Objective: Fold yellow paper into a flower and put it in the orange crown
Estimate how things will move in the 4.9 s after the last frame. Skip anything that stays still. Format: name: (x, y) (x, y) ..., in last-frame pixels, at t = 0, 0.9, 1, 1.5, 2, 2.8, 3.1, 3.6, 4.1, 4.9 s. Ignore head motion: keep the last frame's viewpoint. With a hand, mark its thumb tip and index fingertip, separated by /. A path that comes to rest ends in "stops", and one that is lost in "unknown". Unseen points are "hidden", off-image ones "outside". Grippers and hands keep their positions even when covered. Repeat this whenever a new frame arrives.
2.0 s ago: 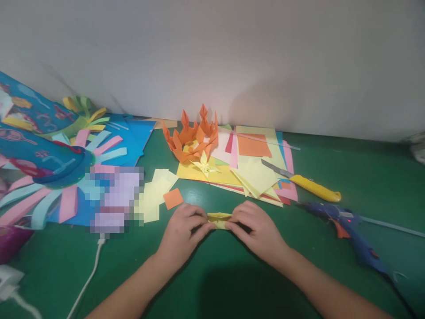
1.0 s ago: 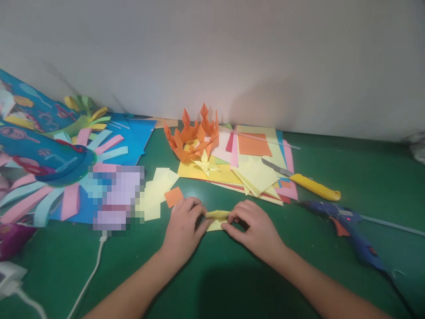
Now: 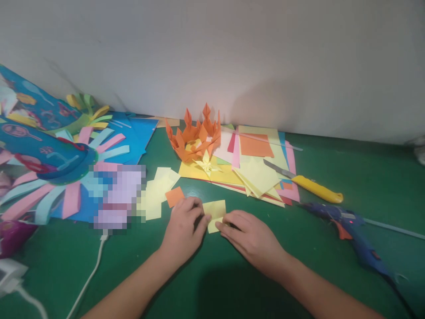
folded pale yellow paper: (215, 216) (216, 220) (217, 220) (217, 223) (216, 219) (217, 219) (217, 219) (223, 230) (222, 228) (224, 219)
left hand: (208, 214)/(206, 223) (209, 221)/(210, 221) (209, 220)/(210, 221) (208, 221)/(212, 222) (209, 221)/(210, 218) (209, 220)/(207, 215) (208, 220)/(207, 214) (209, 225)/(218, 228) (213, 229)/(220, 224) (216, 220)/(213, 214)
right hand: (223, 231)/(216, 228) (227, 230)/(221, 231) (226, 229)/(223, 231) (225, 228)/(222, 231) (221, 235)/(217, 227) (228, 231)/(230, 238) (233, 222)/(240, 236) (230, 224)/(220, 224) (227, 228)/(220, 226) (226, 222)/(234, 233)

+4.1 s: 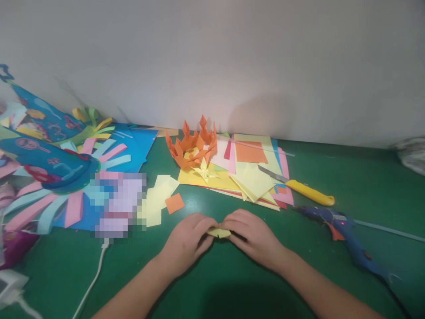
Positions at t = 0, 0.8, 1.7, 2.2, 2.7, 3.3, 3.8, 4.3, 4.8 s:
folded pale yellow paper: (220, 232) (221, 223) (220, 226) (219, 229) (218, 230) (221, 227) (221, 225) (221, 232) (219, 234)
left hand: (212, 234)/(218, 229) (214, 225)/(211, 219) (214, 228)/(216, 227) (212, 228)/(209, 228) (217, 234)/(213, 237) (216, 232)/(219, 230) (213, 228)/(218, 225) (212, 233)/(214, 237) (205, 231)/(216, 237)
right hand: (225, 233)/(218, 231) (223, 226)/(231, 238) (224, 223)/(221, 224) (226, 229)/(218, 229) (225, 234)/(221, 236) (227, 222)/(223, 224) (229, 220)/(223, 220) (227, 227)/(221, 226) (229, 235)/(216, 228)

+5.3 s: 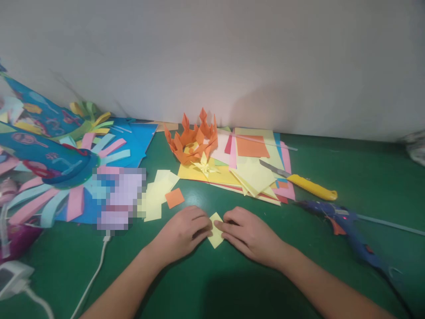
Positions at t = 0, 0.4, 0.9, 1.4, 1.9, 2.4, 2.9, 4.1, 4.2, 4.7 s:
folded pale yellow paper: (215, 230) (215, 230) (215, 231) (216, 231) (217, 233) (219, 231) (219, 232) (224, 226) (224, 222) (224, 214)
left hand: (212, 230)/(212, 233) (212, 232)/(207, 227) (212, 231)/(212, 229) (210, 227)/(214, 232) (216, 233)/(220, 238) (215, 229)/(220, 232) (221, 235)/(228, 211) (213, 215)/(210, 201) (207, 209)/(203, 197) (220, 221)/(212, 212)
right hand: (224, 233)/(216, 227) (223, 233)/(217, 229) (223, 233)/(217, 230) (221, 235)/(218, 231) (221, 235)/(226, 237) (224, 242)/(235, 249) (235, 214)/(241, 227) (231, 215)/(234, 221) (235, 210)/(238, 217) (232, 212)/(241, 206)

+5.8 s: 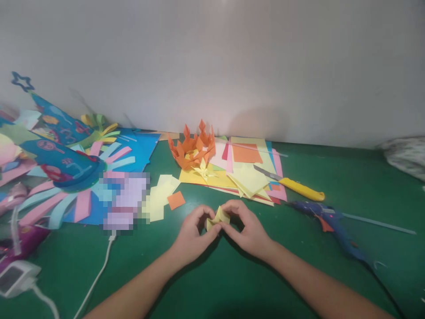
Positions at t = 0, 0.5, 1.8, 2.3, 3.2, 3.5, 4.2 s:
folded pale yellow paper: (218, 219) (217, 218) (216, 224) (219, 225) (221, 228) stops
left hand: (220, 224)/(213, 221) (211, 212)/(207, 205) (214, 216)/(203, 203) (215, 218)/(209, 207) (216, 222)/(214, 210) (216, 222)/(212, 209) (217, 222)/(211, 208)
right hand: (223, 223)/(222, 213) (230, 218)/(222, 205) (227, 224)/(216, 223) (224, 219)/(220, 218) (222, 218)/(223, 219) (223, 219)/(224, 220) (223, 219)/(223, 216)

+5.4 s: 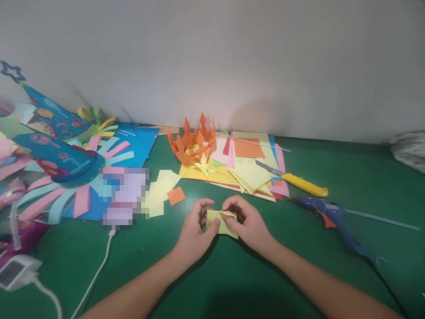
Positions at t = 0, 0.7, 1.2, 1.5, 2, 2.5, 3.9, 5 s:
folded pale yellow paper: (222, 223) (222, 224) (221, 220) (222, 222) (209, 210) (209, 209) (211, 213) (211, 213)
left hand: (218, 218)/(213, 204) (217, 222)/(216, 207) (215, 223)/(216, 213) (216, 223)/(217, 213) (209, 207)/(201, 202) (208, 207)/(200, 202) (215, 211)/(204, 204) (213, 211)/(203, 204)
right hand: (224, 214)/(225, 211) (225, 216)/(224, 212) (226, 214)/(227, 205) (226, 213)/(229, 206) (222, 219)/(218, 210) (224, 211)/(225, 208) (224, 219)/(216, 223) (226, 218)/(217, 222)

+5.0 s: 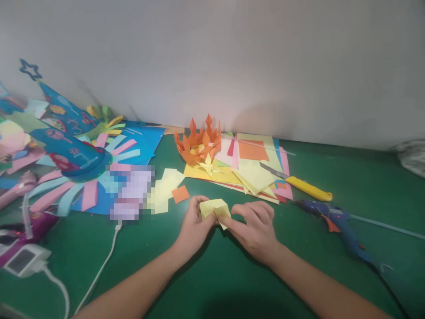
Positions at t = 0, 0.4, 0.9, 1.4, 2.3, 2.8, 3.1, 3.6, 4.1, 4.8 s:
left hand: (218, 210)/(208, 203) (217, 209)/(208, 203) (217, 208)/(207, 201) (218, 210)/(208, 201) (218, 212)/(209, 204) (218, 209)/(207, 203) (221, 211)/(206, 203) (223, 216)/(215, 206) (223, 213)/(215, 213) (217, 207)/(210, 214)
right hand: (230, 218)/(221, 221) (229, 218)/(222, 220) (227, 220)/(221, 220) (219, 231)/(221, 221) (221, 224)/(228, 222) (238, 208)/(230, 201) (228, 213)/(226, 217) (227, 214)/(236, 225) (224, 217)/(234, 226) (225, 218)/(233, 227)

